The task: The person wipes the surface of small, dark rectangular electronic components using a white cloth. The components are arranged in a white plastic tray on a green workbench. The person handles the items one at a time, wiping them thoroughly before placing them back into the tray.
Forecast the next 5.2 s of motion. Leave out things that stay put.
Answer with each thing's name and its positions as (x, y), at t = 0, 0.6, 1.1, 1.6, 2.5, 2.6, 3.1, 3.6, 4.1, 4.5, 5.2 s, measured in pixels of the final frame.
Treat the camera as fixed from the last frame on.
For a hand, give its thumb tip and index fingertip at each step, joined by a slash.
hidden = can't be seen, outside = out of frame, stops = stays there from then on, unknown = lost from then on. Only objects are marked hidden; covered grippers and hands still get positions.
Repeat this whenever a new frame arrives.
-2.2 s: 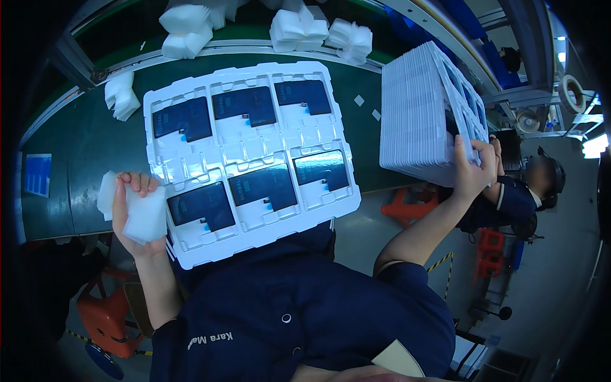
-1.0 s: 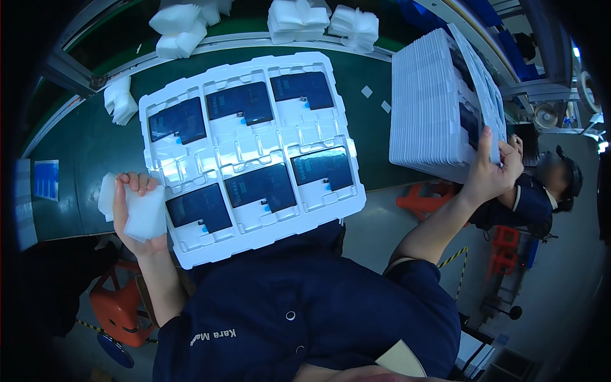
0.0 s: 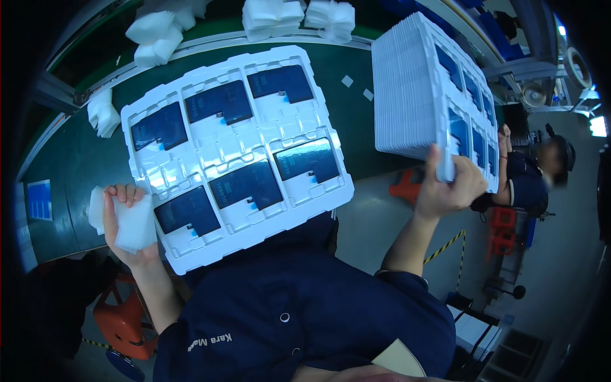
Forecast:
bunch of white foam sheets: (126, 219) (126, 216) (123, 218) (130, 209) (150, 208) (156, 205) (157, 233) (178, 214) (169, 249) (180, 257) (167, 235)
white plastic six-pocket tray: (463, 107) (463, 111) (399, 93) (217, 153) (227, 149) (234, 138) stops
dark L-shaped component: (457, 132) (450, 124) (370, 106) (183, 205) (199, 205) (209, 195) (208, 194) (206, 193) (200, 233) (211, 248) (192, 232)
dark L-shaped component: (478, 146) (475, 143) (437, 126) (243, 178) (253, 179) (261, 167) (245, 176) stops
dark L-shaped component: (492, 159) (492, 157) (477, 152) (298, 163) (297, 160) (303, 147) (273, 160) stops
dark L-shaped component: (449, 67) (445, 61) (358, 32) (148, 128) (165, 125) (170, 117) (157, 123) stops
dark L-shaped component: (473, 90) (471, 86) (421, 53) (202, 100) (221, 97) (226, 89) (216, 94) stops
dark L-shaped component: (488, 109) (488, 107) (468, 82) (256, 82) (274, 80) (276, 70) (276, 75) stops
thin white foam sheet: hidden hidden hidden hidden hidden hidden hidden (210, 161) (203, 193) (202, 202) (189, 193)
left hand: (105, 197)/(113, 194) (107, 196)/(113, 193) (113, 193)/(120, 186) (142, 199)/(133, 175) (164, 198)/(146, 172) (166, 197)/(149, 171) (148, 212)/(162, 200) (176, 211)/(171, 189) (174, 256)/(171, 239) (191, 265)/(186, 251) (194, 249)/(187, 233)
right hand: (432, 144)/(452, 155) (486, 172)/(483, 166) (456, 188)/(452, 162) (302, 223)/(291, 194) (315, 157)/(327, 123) (322, 145)/(333, 113) (194, 228)/(190, 203) (241, 147)/(238, 133) (232, 164)/(228, 154) (223, 173)/(219, 170) (240, 240)/(220, 224)

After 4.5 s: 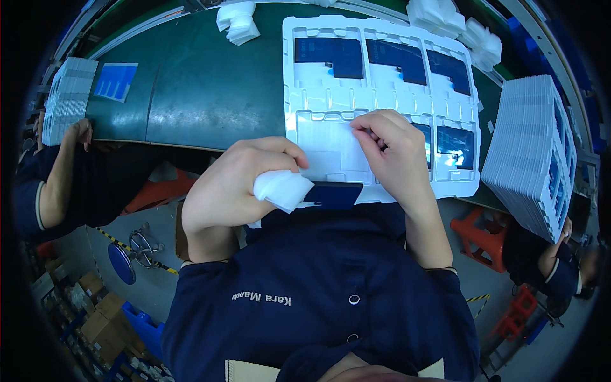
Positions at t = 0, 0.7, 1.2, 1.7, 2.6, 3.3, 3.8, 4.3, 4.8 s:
bunch of white foam sheets: (282, 190) (281, 161) (209, 125) (269, 146) (361, 136) (325, 185) (297, 110) (314, 126) (398, 146)
dark L-shaped component: (333, 195) (336, 170) (332, 139) (293, 127) stops
dark L-shaped component: (420, 141) (420, 141) (420, 141) (420, 141) (420, 141) (380, 198) (386, 138) (382, 142) hidden
thin white foam sheet: (329, 147) (329, 132) hidden hidden hidden hidden hidden hidden hidden
thin white foam sheet: hidden hidden hidden hidden (439, 124) (380, 146) hidden hidden hidden
left hand: (290, 203)/(292, 186) (308, 188)/(305, 169) (221, 97)/(236, 88) (263, 116)/(290, 107) (343, 144)/(354, 119) (336, 198)/(336, 181) (339, 125)/(336, 115) (326, 92)/(345, 81) (430, 138)/(431, 134)
right hand: (362, 132)/(361, 126) (359, 200)/(356, 175) (352, 170)/(351, 145) (465, 134)/(473, 124) (461, 134)/(461, 121) (414, 143)/(420, 130) (390, 171)/(393, 141) (402, 167)/(400, 139) (449, 168)/(454, 158)

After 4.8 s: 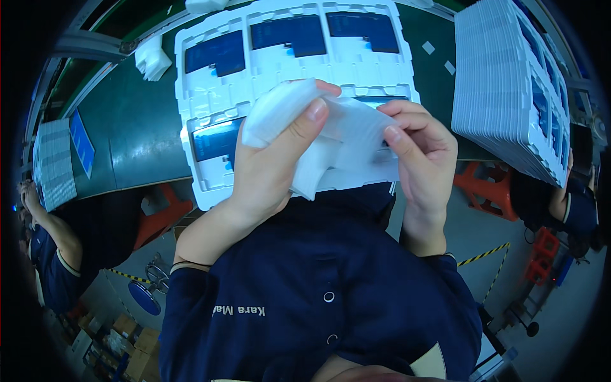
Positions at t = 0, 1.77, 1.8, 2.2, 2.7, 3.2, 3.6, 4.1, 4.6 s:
bunch of white foam sheets: (291, 132) (326, 186) (325, 184) (316, 145) (202, 110) (193, 171) (179, 127) (164, 106) (206, 85)
white plastic six-pocket tray: (294, 81) (294, 81) (294, 81) (294, 81) (294, 81) (306, 107) (300, 105) stops
dark L-shaped component: (380, 103) (372, 185) (371, 183) (366, 158) (376, 119) (392, 131) stops
thin white foam sheet: (358, 138) (370, 123) (371, 124) (377, 112) hidden hidden hidden hidden hidden
thin white foam sheet: hidden hidden hidden hidden hidden hidden hidden (178, 83) (238, 30)
left hand: (325, 109)/(336, 102) (320, 191)/(329, 181) (322, 189)/(328, 178) (348, 159)/(335, 150) (237, 99)/(245, 89) (169, 158)/(209, 127) (169, 105)/(193, 86) (149, 84)/(166, 52) (206, 96)/(197, 72)
right hand: (386, 132)/(388, 119) (404, 110)/(406, 97) (406, 111)/(408, 95) (393, 185)/(385, 156) (387, 152)/(376, 116) (415, 138)/(410, 99) (216, 117)/(217, 95) (209, 63)/(216, 59) (259, 14)/(260, 9)

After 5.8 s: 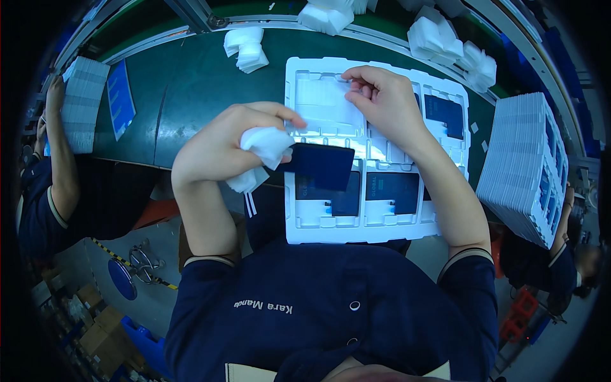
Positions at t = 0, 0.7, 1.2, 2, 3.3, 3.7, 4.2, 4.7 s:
bunch of white foam sheets: (264, 148) (273, 112) (206, 83) (367, 83) (355, 108) (298, 60) (387, 76) (425, 114)
dark L-shaped component: (321, 162) (326, 121) (327, 93) hidden hidden (366, 94) stops
dark L-shaped component: (401, 101) (401, 101) (401, 101) (401, 101) (402, 133) (397, 104) (425, 103) (425, 103)
thin white foam sheet: hidden hidden hidden hidden hidden hidden (402, 88) (465, 83)
left hand: (275, 161)/(277, 152) (299, 124)/(301, 109) (203, 53)/(218, 42) (374, 97)/(373, 81) (378, 127)/(382, 106) (327, 40)/(325, 28) (407, 51)/(408, 50) (424, 119)/(420, 95)
right hand: (352, 97)/(347, 80) (349, 127)/(346, 97) (339, 123)/(332, 88) (441, 82)/(438, 75) (410, 141)/(418, 116) (402, 126)/(399, 93) (423, 102)/(418, 82) (477, 96)/(474, 86)

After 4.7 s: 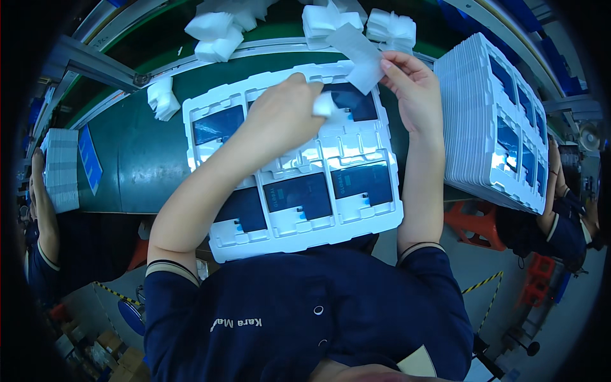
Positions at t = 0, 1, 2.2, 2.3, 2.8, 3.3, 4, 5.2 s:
bunch of white foam sheets: (326, 106) (311, 135) (300, 103) (301, 98) (240, 55) (253, 61) (279, 72) (267, 49)
dark L-shaped component: (351, 100) (341, 158) (343, 123) (343, 117) (343, 100) (351, 99) stops
thin white foam sheet: (359, 56) (344, 101) (343, 93) hidden hidden hidden hidden hidden
left hand: (324, 112)/(317, 88) (313, 158)/(310, 140) (326, 128)/(333, 104) (328, 112)/(335, 91) (249, 26)/(249, 22) (259, 21)/(256, 16) (291, 36)/(289, 27) (285, 32)/(279, 29)
right hand: (383, 64)/(379, 54) (359, 87)/(357, 75) (361, 140)/(361, 109) (361, 146)/(358, 114) (359, 119)/(349, 95) (530, 211)/(531, 202) (555, 221)/(543, 203) (551, 233)/(552, 210)

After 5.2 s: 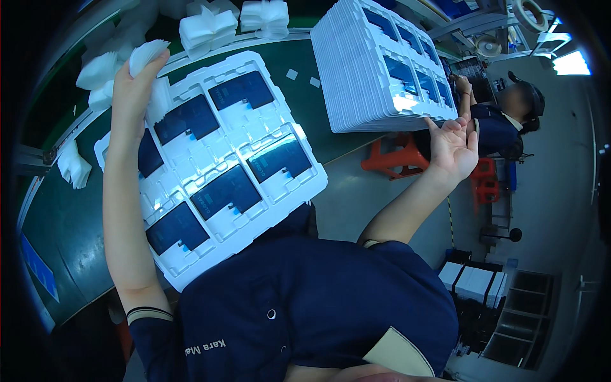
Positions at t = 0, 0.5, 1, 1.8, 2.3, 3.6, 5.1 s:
bunch of white foam sheets: (153, 74) (153, 74) (159, 75) (101, 185) (122, 222) (112, 219) (172, 287)
white plastic six-pocket tray: (405, 62) (407, 58) (417, 49) (207, 131) (199, 160) (204, 140) (192, 147)
dark L-shaped component: (400, 74) (406, 70) (428, 63) (180, 186) (187, 218) (176, 208) (217, 261)
left hand: (166, 51)/(159, 51) (167, 53)/(161, 52) (171, 56)/(167, 53) (119, 173)/(116, 146) (135, 216)/(117, 187) (114, 205)/(109, 189) (169, 290)/(174, 271)
right hand: (473, 131)/(466, 112) (462, 132)/(460, 134) (459, 90)/(451, 87) (289, 201)/(273, 180) (296, 241)/(281, 250) (279, 178)/(286, 127) (187, 190)/(174, 173)

